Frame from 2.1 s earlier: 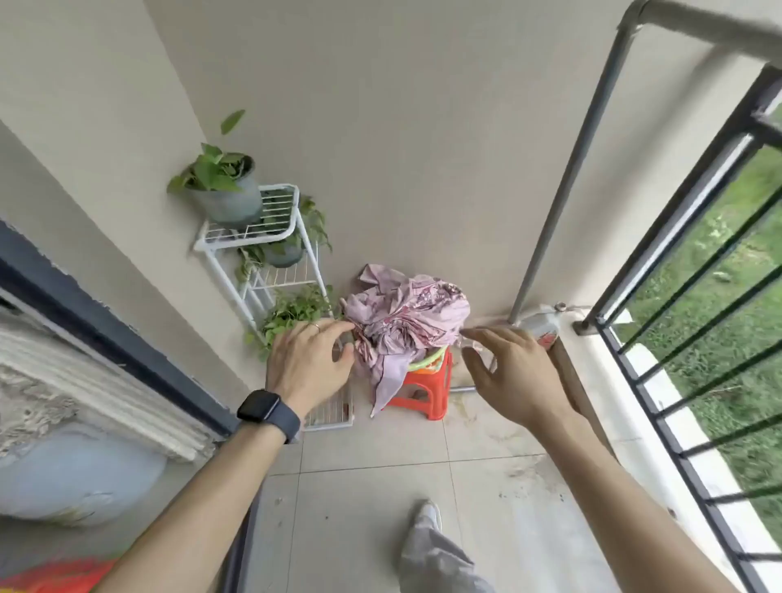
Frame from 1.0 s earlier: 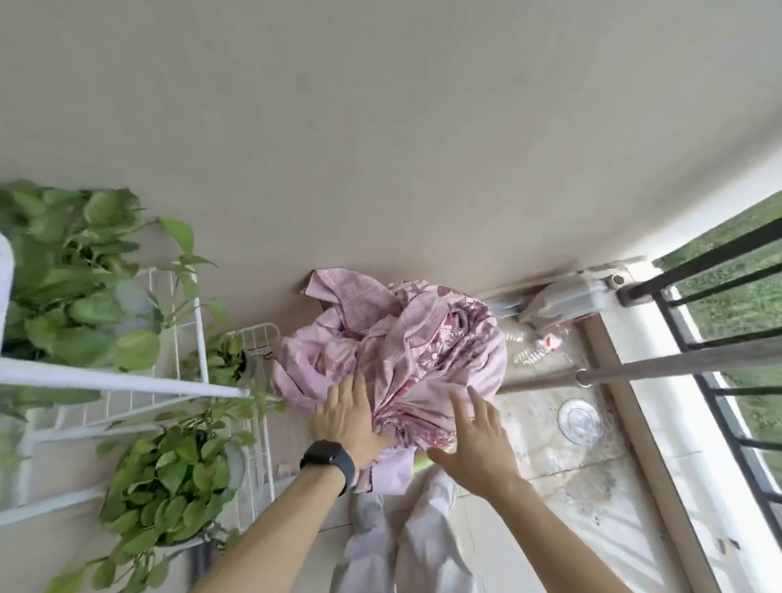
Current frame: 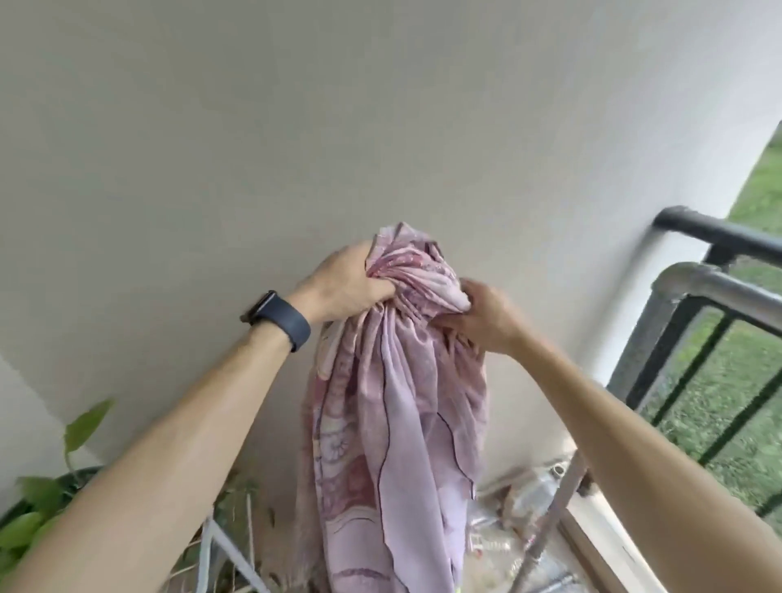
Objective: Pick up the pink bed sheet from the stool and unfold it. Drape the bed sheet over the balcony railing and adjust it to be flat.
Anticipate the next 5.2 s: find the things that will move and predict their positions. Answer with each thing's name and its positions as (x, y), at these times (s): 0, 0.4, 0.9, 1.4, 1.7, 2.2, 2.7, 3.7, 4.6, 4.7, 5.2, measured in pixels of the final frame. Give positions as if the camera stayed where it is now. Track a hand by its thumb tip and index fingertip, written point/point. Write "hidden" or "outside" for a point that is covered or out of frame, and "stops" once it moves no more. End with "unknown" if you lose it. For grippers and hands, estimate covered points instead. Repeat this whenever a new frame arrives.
pink patterned bed sheet: (393, 397) (469, 271) (530, 259) (461, 283) (401, 284) (471, 279) (642, 207) outside outside outside outside
left hand: (392, 287)/(395, 273) (472, 197)/(416, 117) (543, 77)/(549, 20) outside (361, 159)/(388, 128) (515, 181)/(489, 188) outside/(720, 28) outside outside outside outside/(740, 320)
right hand: (425, 319)/(444, 309) (633, 60)/(635, 23) (762, 110)/(761, 98) (538, 289)/(514, 236) (511, 220)/(509, 218) (660, 160)/(650, 154) outside unknown

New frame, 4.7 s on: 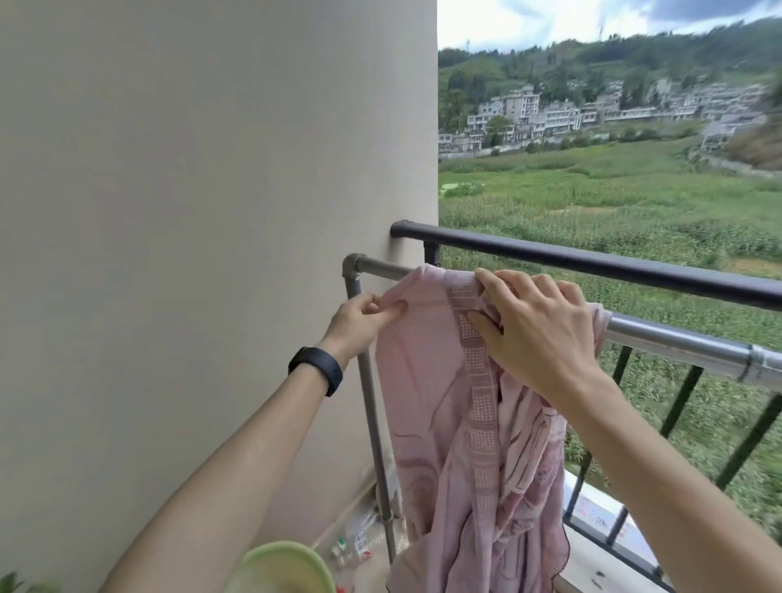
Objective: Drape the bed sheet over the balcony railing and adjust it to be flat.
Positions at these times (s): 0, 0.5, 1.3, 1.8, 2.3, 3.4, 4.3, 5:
pink patterned bed sheet: (474, 428) (451, 403) (448, 404) (437, 403) (452, 413) (529, 417) (636, 443) outside
left hand: (410, 299)/(396, 312) (380, 286)/(353, 281) (361, 281)/(365, 299) (337, 251)/(338, 255) (335, 266)/(339, 285) (553, 374)/(540, 359) (644, 384)/(619, 343) outside
right hand: (475, 314)/(487, 276) (495, 275)/(503, 286) (500, 322)/(553, 281) (512, 357)/(527, 298) (553, 321)/(577, 301) (623, 372)/(629, 338) (662, 312)/(671, 307) (780, 323)/outside

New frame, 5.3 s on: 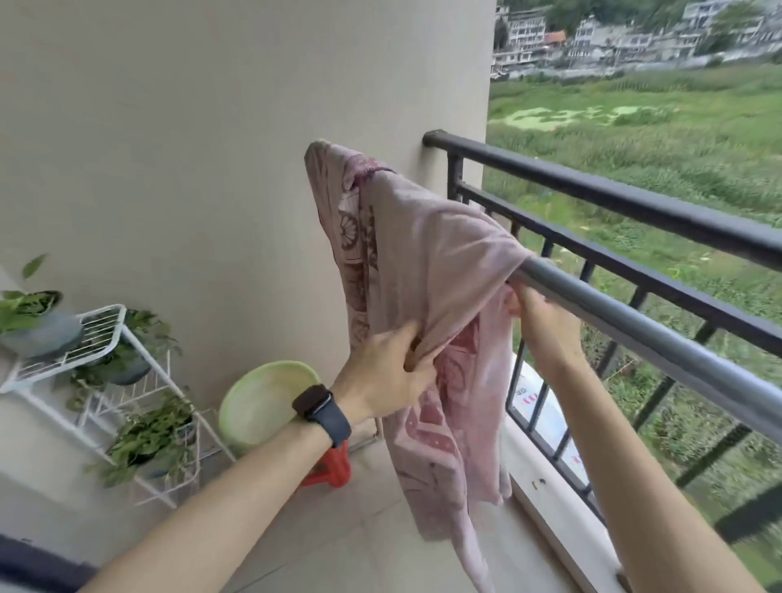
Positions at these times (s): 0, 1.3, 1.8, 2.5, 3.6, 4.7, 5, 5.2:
pink patterned bed sheet: (425, 330) (354, 263) (347, 281) (351, 266) (328, 237) (363, 272) (389, 310) (379, 314)
left hand: (429, 356)/(419, 353) (294, 151)/(298, 141) (372, 269)/(348, 250) (256, 183)/(259, 173) (255, 119)/(272, 130) (415, 183)/(429, 209) (489, 274)/(496, 267) (499, 285)/(526, 233)
right hand: (509, 265)/(503, 266) (439, 116)/(441, 120) (387, 249)/(394, 257) (419, 140)/(426, 124) (379, 134)/(368, 148) (489, 178)/(471, 183) (544, 241)/(526, 248) (535, 283)/(509, 271)

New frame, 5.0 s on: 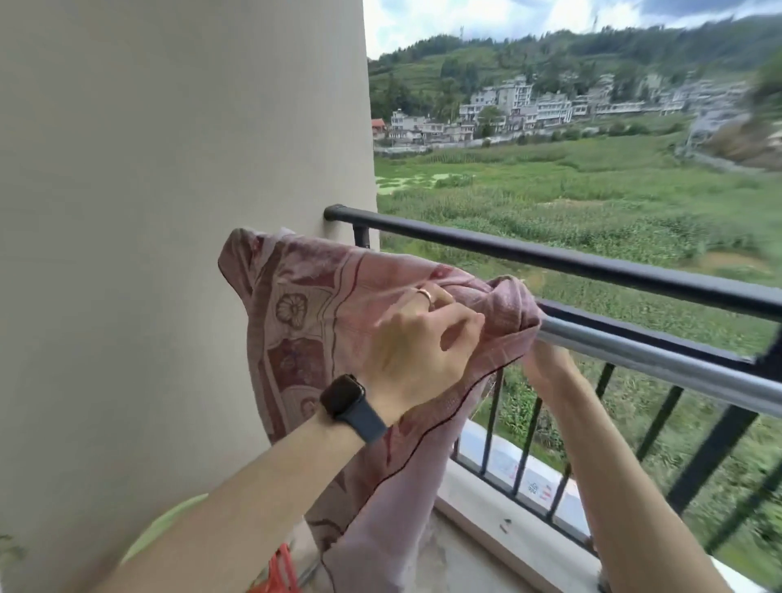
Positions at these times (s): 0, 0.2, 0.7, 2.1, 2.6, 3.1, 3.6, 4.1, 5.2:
pink patterned bed sheet: (373, 385) (358, 393) (359, 400) (477, 348) (506, 340) (542, 333) (532, 333) (537, 332) (568, 382)
left hand: (484, 323)/(480, 315) (483, 332)/(492, 279) (421, 338)/(431, 286) (357, 220)/(359, 224) (375, 216)/(374, 218) (405, 214)/(402, 218) (447, 220)/(446, 214) (481, 220)/(480, 221) (479, 254)/(470, 252)
right hand: (516, 284)/(489, 293) (511, 323)/(488, 316) (535, 377)/(563, 366) (557, 243)/(581, 271) (575, 227)/(591, 240) (631, 247)/(651, 263) (579, 234)/(591, 256) (549, 227)/(560, 247) outside

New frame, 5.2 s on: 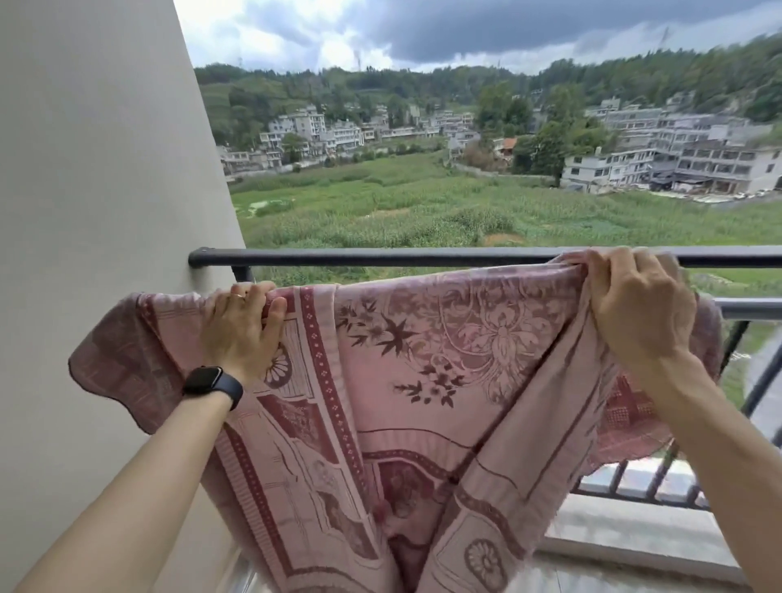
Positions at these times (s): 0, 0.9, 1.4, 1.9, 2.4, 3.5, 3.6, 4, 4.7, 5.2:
pink patterned bed sheet: (409, 416) (415, 479) (393, 509) (405, 529) (526, 550) outside outside outside (528, 519) (532, 472)
left hand: (277, 297)/(269, 295) (210, 321)/(214, 328) (306, 349)/(298, 342) (364, 374)/(365, 357) (473, 381)/(442, 381) (577, 424)/(548, 371) (613, 396)/(572, 366) (467, 382)/(438, 381) (569, 345)/(551, 341) (568, 324)/(543, 320)
right hand: (596, 252)/(614, 267) (634, 317)/(633, 328) (560, 342)/(575, 363) (674, 385)/(657, 359) outside outside (771, 422)/(757, 395) outside outside/(778, 346) outside/(776, 321)

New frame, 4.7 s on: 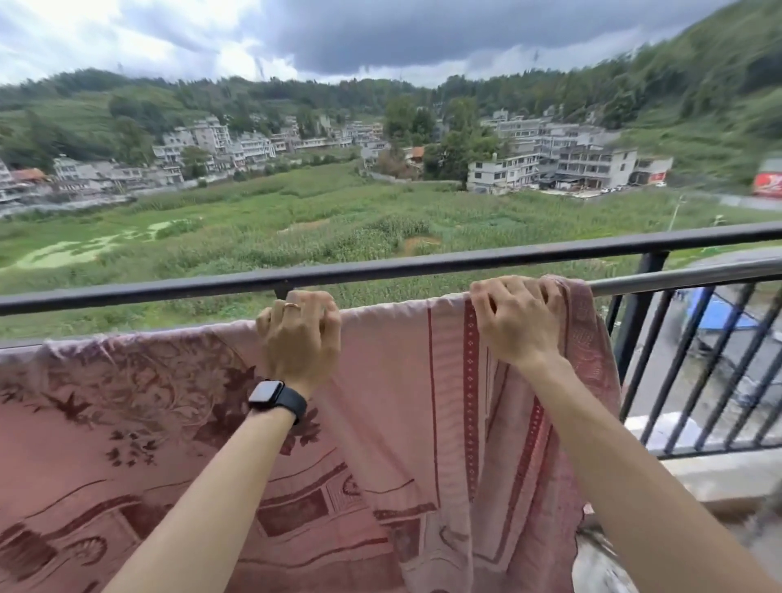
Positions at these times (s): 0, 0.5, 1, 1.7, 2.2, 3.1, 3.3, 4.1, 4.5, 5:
pink patterned bed sheet: (299, 446) (315, 414) (346, 382) (302, 357) (352, 324) (343, 290) (306, 303) (272, 334) (180, 398) (6, 492)
left hand: (326, 309)/(324, 309) (334, 294)/(328, 295) (346, 287)/(330, 279) (401, 250)/(392, 246) (412, 235)/(397, 232) (400, 230)/(393, 214) (395, 232)/(389, 217) (383, 283)/(373, 256) (353, 331)/(339, 320) (248, 319)/(242, 310)
right hand: (477, 285)/(476, 292) (485, 267)/(487, 276) (488, 273)/(493, 258) (459, 241)/(471, 241) (466, 237)/(463, 224) (459, 218)/(460, 228) (441, 223)/(434, 232) (416, 284)/(416, 276) (376, 385)/(366, 371) (359, 295)/(350, 297)

